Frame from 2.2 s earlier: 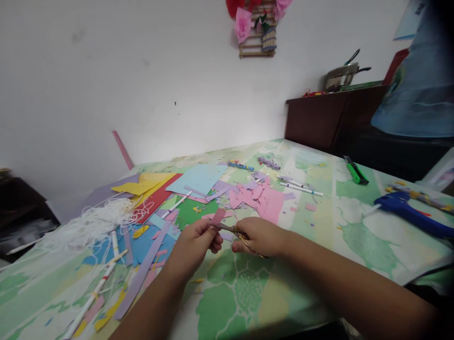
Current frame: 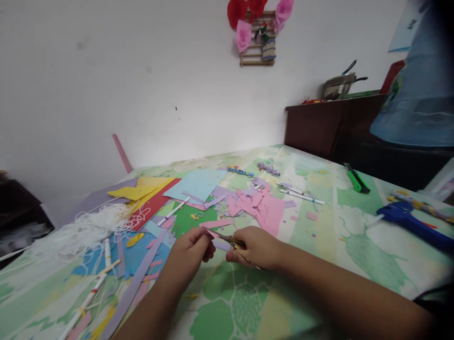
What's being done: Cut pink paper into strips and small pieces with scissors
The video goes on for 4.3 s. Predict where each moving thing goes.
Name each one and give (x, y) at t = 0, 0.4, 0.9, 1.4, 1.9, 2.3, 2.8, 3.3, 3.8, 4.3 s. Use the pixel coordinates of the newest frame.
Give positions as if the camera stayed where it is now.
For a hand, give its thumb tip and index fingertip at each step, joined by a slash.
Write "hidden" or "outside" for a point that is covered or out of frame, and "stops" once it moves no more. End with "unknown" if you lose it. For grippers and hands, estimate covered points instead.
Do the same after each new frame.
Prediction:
narrow fringed pink paper strip: (211, 230) (212, 224) (218, 228) (220, 229) (222, 225) (221, 227) (223, 227) (223, 227) (220, 227) (216, 223)
left hand: (212, 234)/(216, 245) (211, 237)/(213, 247) (213, 242)/(212, 256) (214, 242)/(214, 256) (216, 237)/(216, 251) (216, 238)/(216, 251) (216, 239)/(217, 251) (219, 239)/(218, 252) (219, 241)/(219, 251) (216, 234)/(220, 244)

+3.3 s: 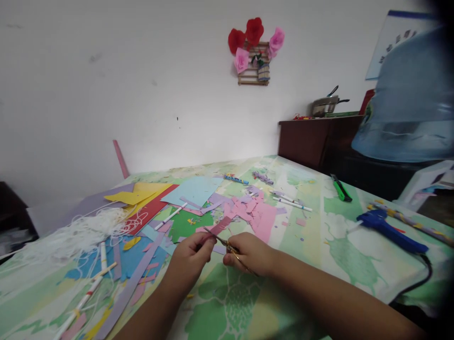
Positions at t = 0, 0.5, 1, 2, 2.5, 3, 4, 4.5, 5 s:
right hand: (221, 261)/(234, 260) (221, 262)/(233, 260) (221, 257)/(233, 253) (222, 258)/(234, 254) (221, 266)/(234, 260) (220, 263)/(230, 259) (218, 266)/(228, 263) (220, 262)/(226, 261) (218, 265)/(222, 264)

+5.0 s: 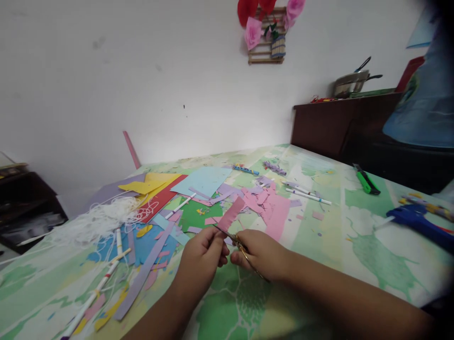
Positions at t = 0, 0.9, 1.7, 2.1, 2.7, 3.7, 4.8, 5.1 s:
gold-handled scissors: (237, 243) (237, 244) (239, 243) (242, 233) (263, 204) (271, 189) (287, 180) (289, 182)
narrow fringed pink paper strip: (230, 215) (229, 217) (223, 217) (220, 211) (220, 221) stops
large pink paper piece: (277, 214) (277, 214) (277, 214) (277, 214) (277, 214) (272, 223) (269, 216) (262, 212)
left hand: (225, 233)/(228, 243) (224, 232)/(224, 244) (225, 235)/(228, 241) (217, 233)/(218, 243) (234, 244)/(237, 244) (245, 262)/(249, 255) (248, 272)/(251, 273) (247, 267)/(250, 267)
right hand: (229, 259)/(233, 258) (230, 261)/(242, 258) (231, 260)/(244, 257) (237, 244)/(244, 252) (252, 212)/(255, 218) (270, 195)/(274, 199) (285, 192)/(287, 194) (279, 190)/(285, 190)

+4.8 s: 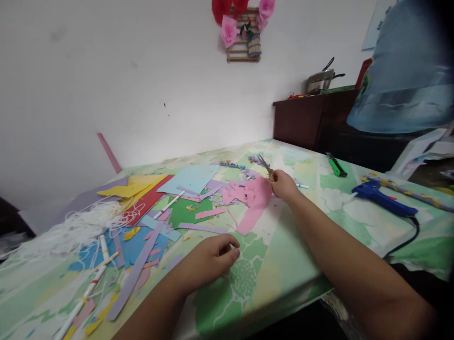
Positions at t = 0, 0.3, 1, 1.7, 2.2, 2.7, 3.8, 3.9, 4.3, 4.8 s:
gold-handled scissors: (270, 170) (271, 171) (274, 172) (269, 173) (272, 168) (246, 201) (232, 213) (230, 216) (228, 224) (229, 226)
large pink paper piece: (256, 204) (249, 200) (247, 190) (238, 197) (241, 203) (243, 253) (217, 259) (217, 246) (210, 233) (217, 229)
left hand: (239, 252)/(242, 254) (237, 248)/(241, 249) (231, 237)/(232, 231) (224, 230)/(220, 213) (225, 231)/(226, 219) unknown
right hand: (269, 181)/(271, 182) (263, 178)/(268, 179) (261, 175)/(267, 179) (257, 180)/(263, 181) (259, 178)/(265, 180) (232, 224)/(242, 217) (227, 222)/(234, 223) (223, 226)/(234, 227) (221, 234)/(233, 235) (220, 236)/(232, 239)

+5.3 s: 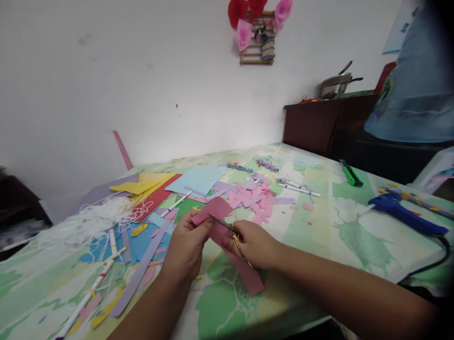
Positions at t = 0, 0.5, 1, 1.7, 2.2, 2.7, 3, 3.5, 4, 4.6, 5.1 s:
gold-handled scissors: (233, 232) (231, 232) (229, 230) (229, 229) (230, 231) (237, 220) (240, 212) (236, 221) (240, 221) stops
large pink paper piece: (227, 243) (223, 241) (223, 240) (222, 239) (224, 244) (230, 240) (231, 239) (214, 261) (216, 254) (219, 259) (209, 264)
left hand: (214, 217)/(212, 213) (217, 220)/(219, 212) (216, 218)/(219, 213) (216, 216)/(221, 215) (219, 217)/(226, 218) (216, 216)/(218, 220) (221, 216)/(222, 211) (218, 216)/(221, 219) (209, 214)/(209, 208) (216, 215)/(217, 212) (217, 218)/(215, 213)
right hand: (222, 240)/(235, 245) (220, 244)/(230, 245) (223, 244)/(233, 244) (220, 241)/(230, 245) (222, 241)/(231, 244) (227, 227)/(238, 234) (231, 226)/(235, 231) (229, 233)/(240, 232) (235, 237)/(251, 233) (241, 237)/(253, 233) (243, 239)/(254, 234)

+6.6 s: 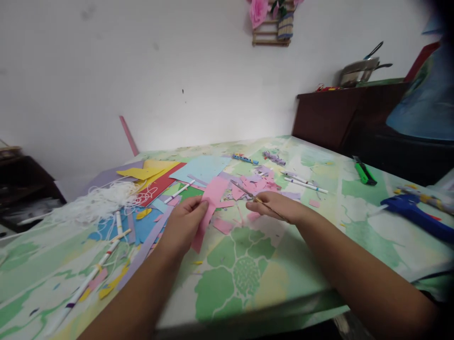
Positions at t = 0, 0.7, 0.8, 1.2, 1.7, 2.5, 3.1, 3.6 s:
gold-handled scissors: (254, 198) (242, 214) (243, 213) (243, 218) stops
right hand: (249, 206)/(260, 211) (240, 227)/(253, 226) (241, 226)/(253, 226) (242, 227)/(252, 230) (237, 230)/(251, 230) (234, 230)/(250, 233) stops

